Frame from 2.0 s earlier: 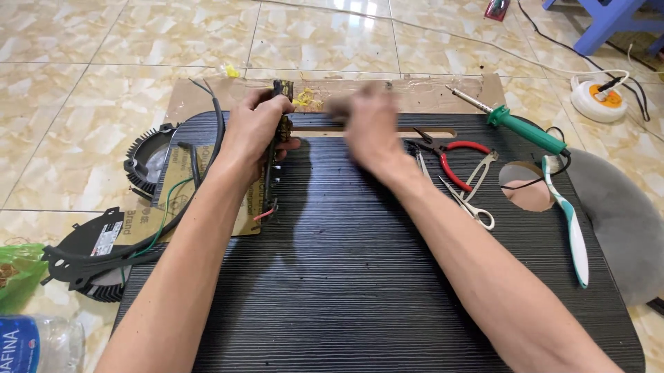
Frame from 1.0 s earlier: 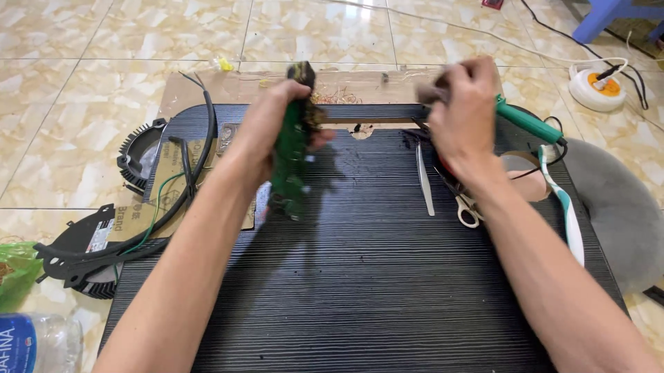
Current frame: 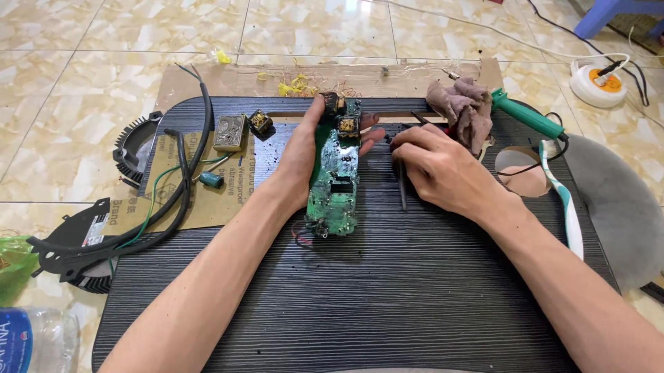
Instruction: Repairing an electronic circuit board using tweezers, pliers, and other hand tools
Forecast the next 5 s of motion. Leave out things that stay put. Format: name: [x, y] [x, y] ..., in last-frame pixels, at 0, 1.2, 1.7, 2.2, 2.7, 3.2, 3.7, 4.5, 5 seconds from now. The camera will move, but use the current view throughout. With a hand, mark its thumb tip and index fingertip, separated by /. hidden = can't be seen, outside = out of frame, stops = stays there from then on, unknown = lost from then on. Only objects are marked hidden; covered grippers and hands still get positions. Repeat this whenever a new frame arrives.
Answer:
metal tweezers: [403, 181] [397, 100] [413, 114] [415, 116] [406, 116] [407, 117] [407, 111] [400, 122] [419, 106]
left hand: [326, 98]/[365, 108] [322, 108]/[326, 106] [348, 119]/[348, 105] [365, 138]/[349, 107] [365, 133]/[345, 111] [366, 136]/[333, 106] [367, 140]/[341, 110] [351, 125]/[350, 113] [328, 106]/[336, 107]
right hand: [407, 156]/[397, 162] [403, 72]/[389, 87] [413, 103]/[408, 109] [397, 110]/[403, 110] [386, 114]/[396, 110] [374, 117]/[386, 109] [377, 105]/[383, 115] [369, 113]/[369, 113] [401, 99]/[412, 97]

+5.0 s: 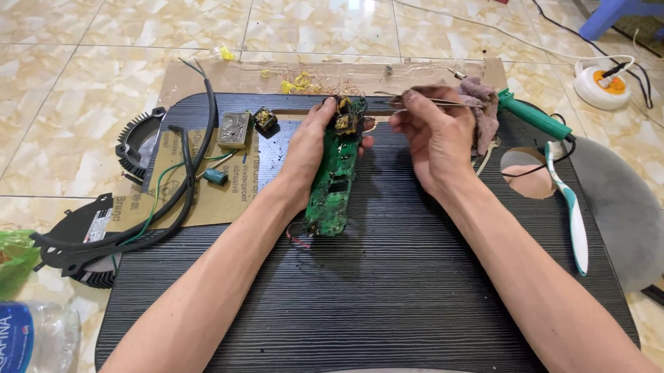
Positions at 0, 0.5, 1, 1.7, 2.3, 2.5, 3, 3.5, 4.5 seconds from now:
green circuit board: [336, 168] [340, 173] [339, 175] [344, 174] [333, 163] [320, 166] [319, 166] [312, 144] [317, 151]
metal tweezers: [425, 102] [414, 107] [413, 114] [409, 111] [412, 122] [403, 137] [378, 176] stops
red-handled pliers: [459, 165] [459, 165] [459, 165] [459, 165] [459, 165] [459, 165] [443, 135] [441, 131] [410, 143]
left hand: [332, 101]/[341, 103] [344, 102]/[367, 116] [344, 106]/[352, 114] [340, 106]/[356, 107] [331, 86]/[346, 99] [347, 91]/[354, 97] [359, 169]/[339, 112] [363, 161]/[349, 105] [361, 166]/[344, 122]
right hand: [406, 95]/[417, 93] [386, 100]/[392, 104] [381, 105]/[387, 110] [374, 109]/[383, 102] [388, 139]/[376, 131] [386, 154]/[367, 149] [428, 154]/[453, 143] [443, 142]/[460, 130] [399, 146]/[404, 132]

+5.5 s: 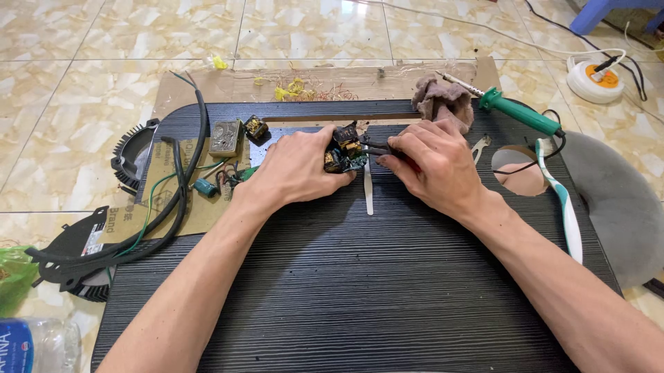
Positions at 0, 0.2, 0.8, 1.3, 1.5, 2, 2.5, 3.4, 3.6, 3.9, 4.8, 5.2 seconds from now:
green circuit board: [311, 161] [310, 161] [306, 161] [305, 164] [309, 164] [317, 198] [324, 198] [322, 203] [322, 203] [322, 205] [315, 198] [300, 191]
red-handled pliers: [394, 152] [393, 152] [390, 152] [398, 152] [409, 140] [388, 150] [390, 144] [385, 150] [385, 149] [384, 153] [389, 142] [389, 151]
left hand: [352, 180]/[334, 140] [353, 178]/[333, 143] [358, 177]/[329, 140] [357, 178]/[327, 141] [357, 176]/[325, 141] [365, 173]/[318, 147] [377, 168]/[335, 127] [370, 176]/[336, 136] [371, 176]/[335, 132] [367, 173]/[333, 131] [359, 168]/[329, 130] [356, 182]/[338, 128]
right hand: [381, 155]/[390, 146] [381, 155]/[390, 145] [378, 156]/[389, 146] [383, 156]/[388, 140] [403, 142]/[404, 127] [389, 156]/[382, 136] [397, 153]/[391, 132] [392, 165]/[377, 139] [396, 167]/[376, 138] [393, 171]/[379, 148] [401, 159]/[383, 126] [379, 160]/[379, 137]

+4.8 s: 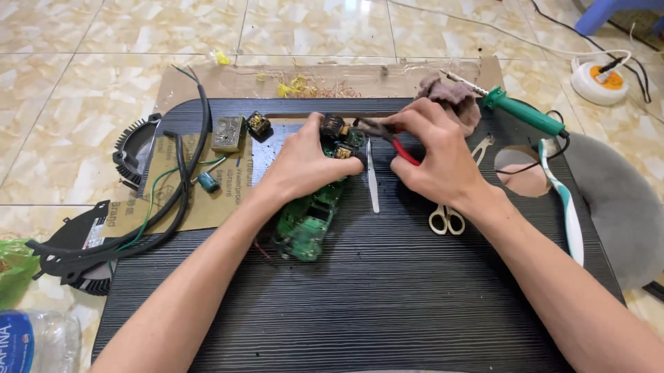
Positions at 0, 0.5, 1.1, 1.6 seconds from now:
green circuit board: [317, 194] [302, 187] [308, 173] [293, 161]
red-handled pliers: [392, 138] [392, 147] [402, 140] [448, 139]
left hand: [362, 164]/[332, 125] [359, 178]/[341, 123] [355, 185]/[333, 137] [360, 181]/[338, 122]
right hand: [405, 155]/[386, 122] [382, 156]/[383, 133] [390, 144]/[394, 130] [390, 167]/[363, 169]

